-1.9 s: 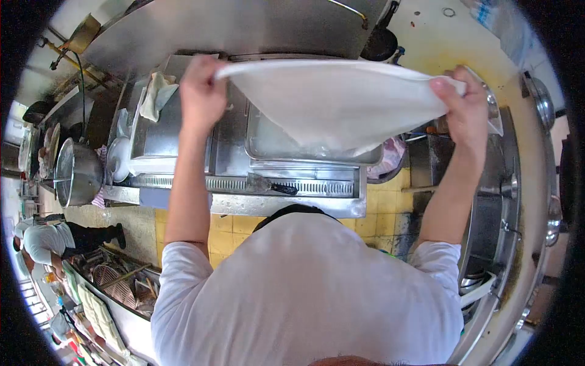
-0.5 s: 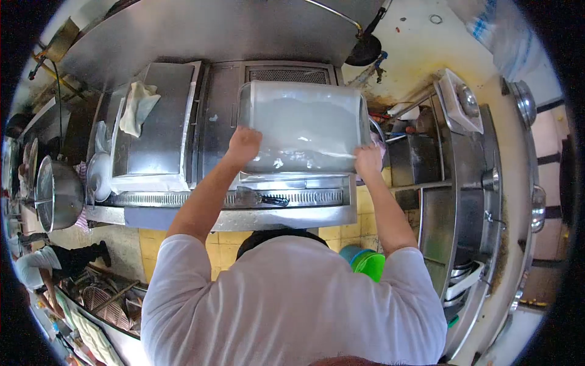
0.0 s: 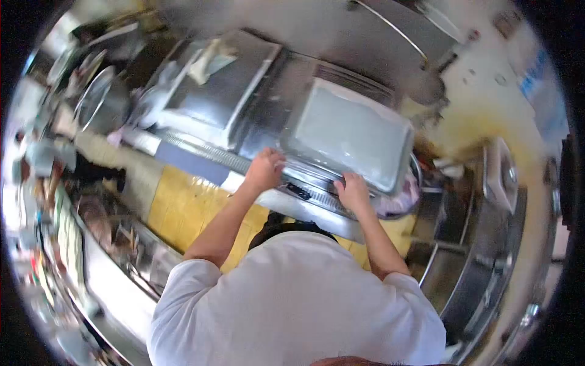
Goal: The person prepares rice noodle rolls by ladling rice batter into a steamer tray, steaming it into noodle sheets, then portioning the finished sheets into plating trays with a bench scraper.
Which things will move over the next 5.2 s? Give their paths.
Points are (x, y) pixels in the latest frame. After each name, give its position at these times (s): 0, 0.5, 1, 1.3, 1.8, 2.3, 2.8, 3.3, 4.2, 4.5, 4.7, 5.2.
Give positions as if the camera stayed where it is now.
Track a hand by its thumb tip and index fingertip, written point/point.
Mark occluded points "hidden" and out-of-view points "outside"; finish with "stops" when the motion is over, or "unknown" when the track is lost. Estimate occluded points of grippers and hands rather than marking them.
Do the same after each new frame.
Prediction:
left hand: (279, 168)/(283, 164) (215, 244)/(215, 241) (169, 249)/(169, 245) (149, 272)/(149, 268) (141, 293)/(142, 292) (140, 309)/(141, 309) (155, 349)/(159, 348) (155, 349)/(158, 350) (148, 346)/(152, 348) (144, 348)/(147, 349) (143, 349)/(147, 350) (150, 347)/(153, 348)
right hand: (340, 184)/(345, 178) (299, 175)/(304, 155) (221, 189)/(220, 171) (160, 225)/(154, 213) (131, 267)/(128, 264) (114, 279)/(115, 280) (122, 302)/(123, 301) (120, 301)/(121, 301) (119, 320)/(120, 319) (135, 341)/(137, 343) (136, 334)/(140, 334) (120, 320)/(122, 320)

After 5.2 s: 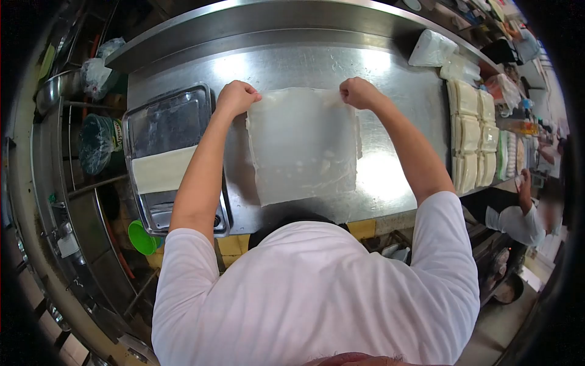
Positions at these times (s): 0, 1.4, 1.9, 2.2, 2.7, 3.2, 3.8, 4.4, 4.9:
translucent rice noodle sheet: (303, 145) (296, 154) (308, 153) (301, 156) (296, 158) (303, 158) (310, 193) (302, 204) (303, 198)
left hand: (260, 98)/(254, 97) (234, 159)/(233, 154) (259, 136)/(254, 130) (260, 140)/(254, 136) (257, 144)/(252, 142) (260, 143)/(256, 139) (253, 196)/(254, 189) (246, 209)/(243, 201) (262, 199)/(255, 189)
right hand: (350, 97)/(347, 97) (315, 149)/(330, 127) (267, 154)/(278, 129) (335, 133)/(351, 119) (315, 138)/(310, 136) (353, 134)/(350, 132) (368, 181)/(364, 177) (318, 191)/(316, 179) (267, 190)/(266, 183)

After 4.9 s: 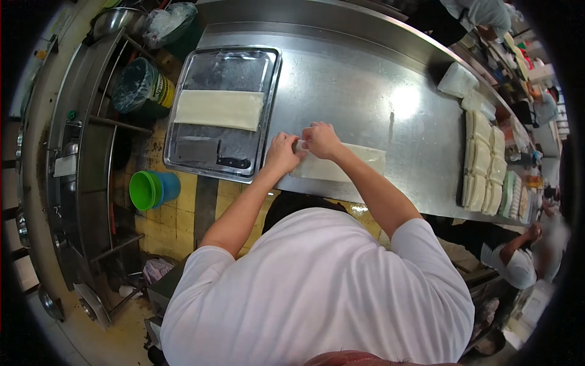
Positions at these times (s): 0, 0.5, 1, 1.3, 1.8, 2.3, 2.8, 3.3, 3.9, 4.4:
translucent rice noodle sheet: (336, 163) (340, 162) (404, 182) (445, 198) (282, 137) (218, 114) stops
left hand: (301, 150)/(297, 141) (309, 148)/(300, 150) (411, 153)/(400, 148) (469, 179)/(460, 169) (232, 91)/(229, 93) (181, 99)/(182, 100) (180, 90)/(181, 91) (179, 92)/(181, 93) (176, 113)/(172, 106) (166, 115)/(166, 110)
right hand: (307, 145)/(308, 140) (357, 175)/(358, 168) (387, 201)/(388, 193) (399, 187)/(398, 178) (342, 154)/(336, 147) (252, 109)/(250, 107) (250, 99)/(249, 99) (248, 101)/(247, 100) (254, 112)/(262, 106) (237, 147)/(242, 139)

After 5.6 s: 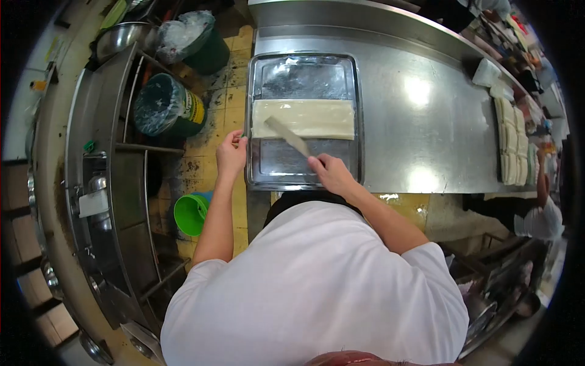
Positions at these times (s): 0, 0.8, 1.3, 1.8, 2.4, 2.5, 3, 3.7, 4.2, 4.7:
black-handled cleaver: (290, 138) (309, 124) (309, 123) (309, 122) (309, 122) (308, 123) (309, 126) (297, 142) (295, 167) (295, 167)
left hand: (245, 138)/(241, 132) (229, 121)/(228, 116) (256, 99)/(255, 93) (266, 68)/(266, 66) (285, 76)/(285, 73) (299, 87)/(298, 82) (308, 97)/(308, 91) (246, 95)/(247, 91) (241, 120)/(240, 116) (241, 145)/(237, 141)
right hand: (308, 163)/(315, 168) (305, 136)/(299, 151) (304, 139)/(300, 152) (305, 140)/(300, 152) (304, 140)/(300, 152) (303, 141)/(300, 153) (305, 142)/(301, 157) (309, 166)/(314, 158) (320, 152)/(321, 141) (322, 111)/(329, 105)

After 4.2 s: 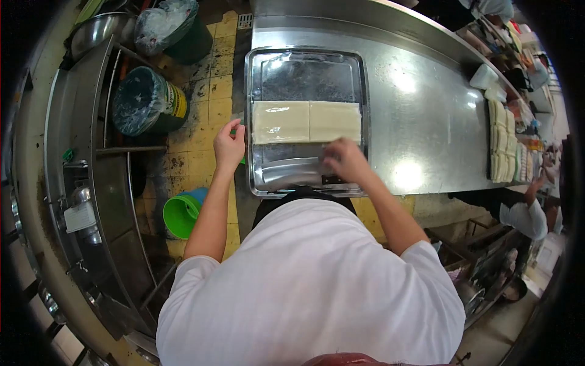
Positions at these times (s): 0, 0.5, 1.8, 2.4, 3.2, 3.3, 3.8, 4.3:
folded rice noodle portion: (335, 122) (334, 124) (349, 167) (363, 194) (384, 204) (391, 208) (429, 242) (452, 257)
folded rice noodle portion: (282, 122) (282, 122) (283, 123) (283, 124) (287, 135) (296, 139) (405, 181) (458, 211)
left hand: (242, 127)/(240, 121) (242, 152)/(237, 148) (287, 104)/(280, 97) (289, 114)/(280, 108) (287, 129)/(289, 127) (296, 135)/(298, 132) (411, 180)/(407, 175) (466, 214)/(463, 211)
right hand: (329, 161)/(331, 150) (329, 114)/(334, 107) (363, 173)/(355, 159) (376, 204)/(371, 188) (395, 216)/(392, 198) (402, 219)/(399, 202) (436, 252)/(434, 239) (455, 267)/(455, 257)

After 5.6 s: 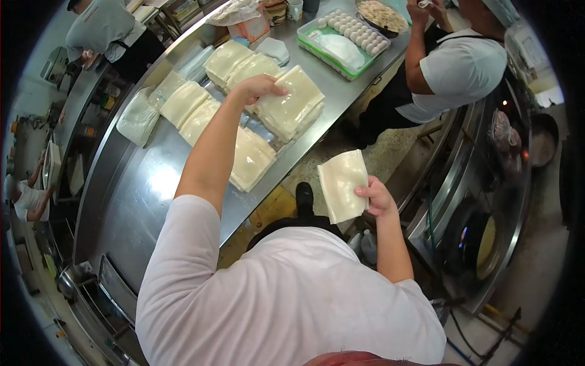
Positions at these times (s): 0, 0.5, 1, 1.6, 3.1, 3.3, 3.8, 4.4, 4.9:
folded rice noodle portion: (345, 186) (327, 163) (250, 171) (237, 156) (233, 159) stops
left hand: (289, 91)/(290, 90) (281, 116)/(276, 109) (235, 180)/(239, 175) (224, 168)/(227, 170) (229, 310)/(229, 308) (227, 318)/(226, 316) (198, 332)/(199, 328) (170, 317)/(171, 314) (172, 321)/(173, 318)
right hand: (358, 190)/(348, 179) (338, 163)/(327, 157) (256, 163)/(247, 158) (242, 138)/(243, 135) (186, 271)/(179, 264) (163, 263)/(158, 254) (144, 223)/(142, 217) (144, 226)/(144, 225) (144, 230)/(144, 227)

